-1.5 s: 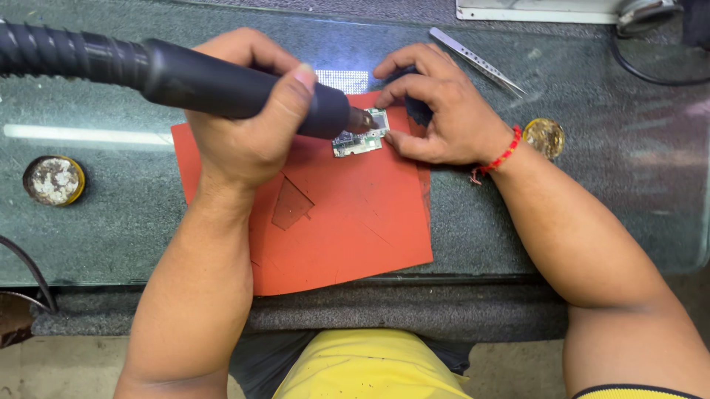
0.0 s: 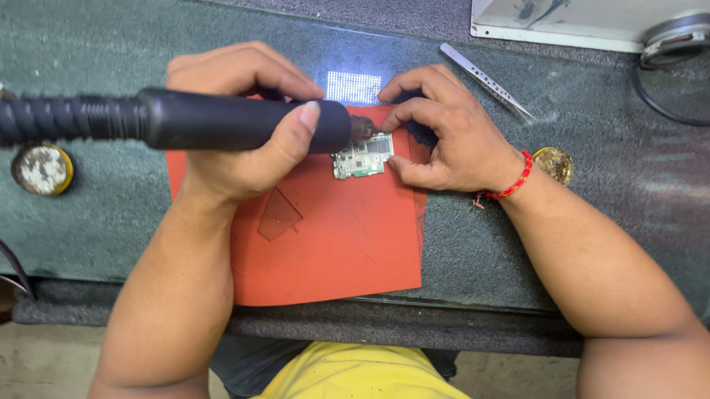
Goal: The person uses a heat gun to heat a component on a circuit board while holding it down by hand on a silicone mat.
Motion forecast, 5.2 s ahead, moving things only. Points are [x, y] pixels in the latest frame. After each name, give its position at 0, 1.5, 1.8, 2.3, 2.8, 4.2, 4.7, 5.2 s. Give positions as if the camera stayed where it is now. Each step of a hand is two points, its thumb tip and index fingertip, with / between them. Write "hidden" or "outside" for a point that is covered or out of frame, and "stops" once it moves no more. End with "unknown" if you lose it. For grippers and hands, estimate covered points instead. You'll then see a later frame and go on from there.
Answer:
left hand: [316, 119]/[306, 103] [298, 124]/[293, 105] [306, 112]/[299, 96] [309, 125]/[304, 106] [301, 136]/[303, 115] [302, 113]/[294, 99] [303, 120]/[294, 104] [301, 112]/[291, 96]

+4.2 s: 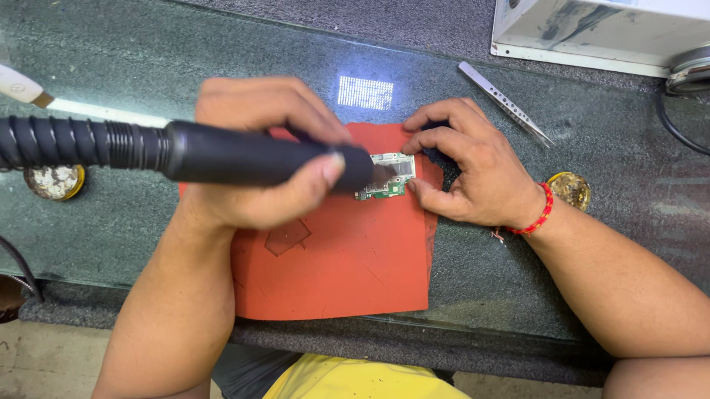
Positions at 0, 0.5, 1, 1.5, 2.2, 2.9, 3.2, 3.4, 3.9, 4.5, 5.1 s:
black heat gun with ribbed hose: [270, 161] [269, 162] [268, 153] [266, 151] [270, 155] [272, 172] [276, 181] [273, 171] [277, 165] [264, 162] [279, 171]
left hand: [337, 151]/[326, 133] [337, 158]/[326, 138] [335, 149]/[323, 129] [335, 152]/[326, 130] [334, 171]/[332, 149] [340, 175]/[335, 146] [342, 192]/[341, 163] [340, 170]/[332, 148] [339, 165]/[330, 138] [332, 176]/[328, 147] [340, 182]/[334, 152]

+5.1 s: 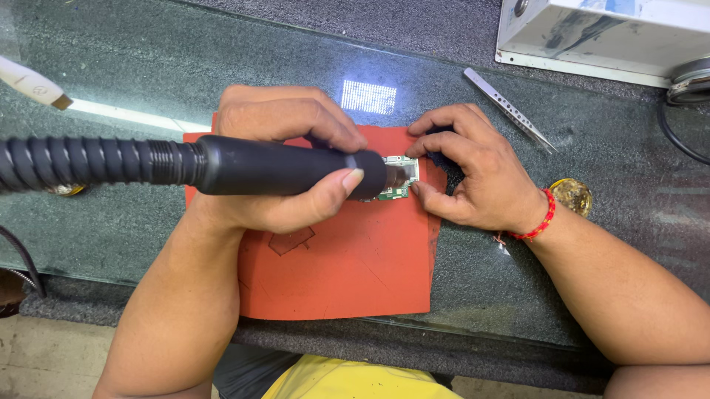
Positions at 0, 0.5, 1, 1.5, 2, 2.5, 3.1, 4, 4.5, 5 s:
black heat gun with ribbed hose: [291, 170] [283, 166] [290, 174] [291, 174] [291, 179] [292, 182] [300, 180] [297, 189] [296, 197] [294, 189]
left hand: [351, 182]/[344, 152] [345, 172]/[335, 140] [354, 176]/[344, 144] [354, 177]/[344, 146] [355, 180]/[348, 147] [356, 183]/[346, 152] [358, 183]/[348, 150] [356, 202]/[346, 170] [359, 204]/[348, 176] [355, 196]/[344, 163]

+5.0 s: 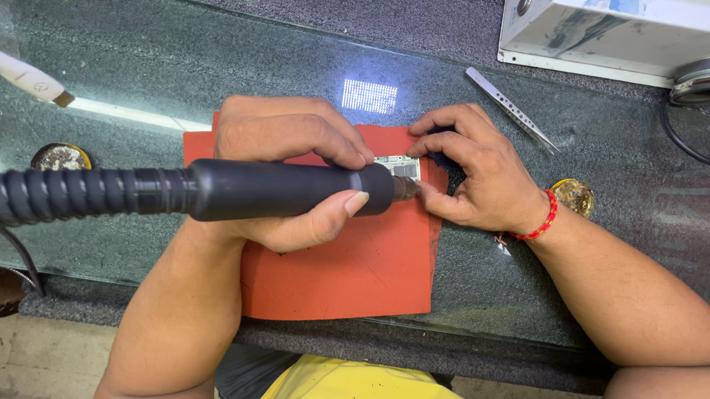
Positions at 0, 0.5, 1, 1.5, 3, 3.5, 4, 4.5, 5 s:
black heat gun with ribbed hose: [293, 190] [297, 193] [299, 184] [293, 184] [292, 179] [291, 178] [296, 181] [288, 180] [281, 166]
small green circuit board: [398, 171] [396, 173] [396, 172] [393, 172] [396, 171] [396, 171] [396, 171] [392, 172] [385, 186]
left hand: [356, 196]/[344, 162] [363, 199]/[352, 166] [362, 186]/[355, 155] [355, 191]/[347, 157] [358, 191]/[346, 158] [355, 193]/[348, 161] [359, 190]/[352, 159] [353, 183]/[346, 151] [349, 164]/[338, 134]

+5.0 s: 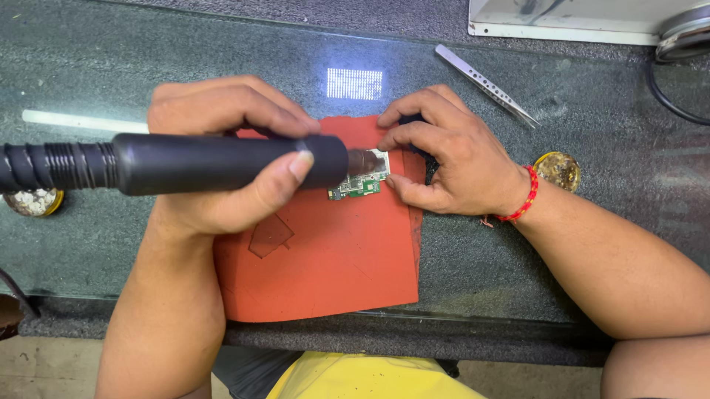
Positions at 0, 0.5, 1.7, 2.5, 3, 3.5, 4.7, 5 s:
black heat gun with ribbed hose: [233, 163] [213, 141] [247, 169] [238, 164] [251, 181] [238, 158] [235, 164] [234, 163]
small green circuit board: [359, 177] [357, 171] [371, 157] [371, 156] [364, 161] [360, 167] stops
left hand: [303, 155]/[292, 126] [296, 133]/[280, 107] [318, 169]/[301, 147] [309, 175]/[302, 143] [312, 192]/[307, 162] [303, 148]/[285, 124] [306, 174]/[288, 148] [309, 171]/[294, 141]

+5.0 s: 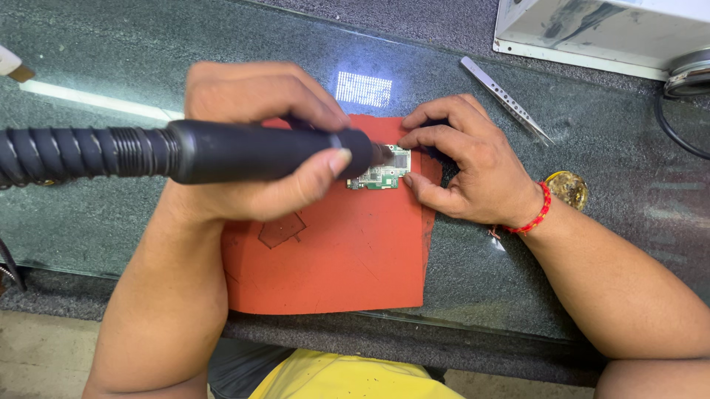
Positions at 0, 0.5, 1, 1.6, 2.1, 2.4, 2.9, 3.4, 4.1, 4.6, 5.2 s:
black heat gun with ribbed hose: [271, 154] [267, 149] [273, 150] [272, 158] [277, 159] [275, 165] [270, 158] [266, 138] [269, 146] [274, 155] [269, 146]
left hand: [345, 169]/[331, 138] [341, 159]/[325, 130] [347, 158]/[332, 132] [343, 158]/[325, 133] [349, 165]/[333, 136] [344, 171]/[335, 141] [344, 151]/[329, 125] [337, 132]/[322, 110] [346, 160]/[333, 129] [345, 172]/[337, 144] [343, 152]/[329, 124]
right hand: [410, 179]/[406, 146] [412, 178]/[406, 146] [411, 178]/[406, 146] [412, 178]/[407, 146] [399, 197]/[402, 145] [399, 197]/[403, 145] [396, 195]/[402, 146] [399, 183]/[405, 130] stops

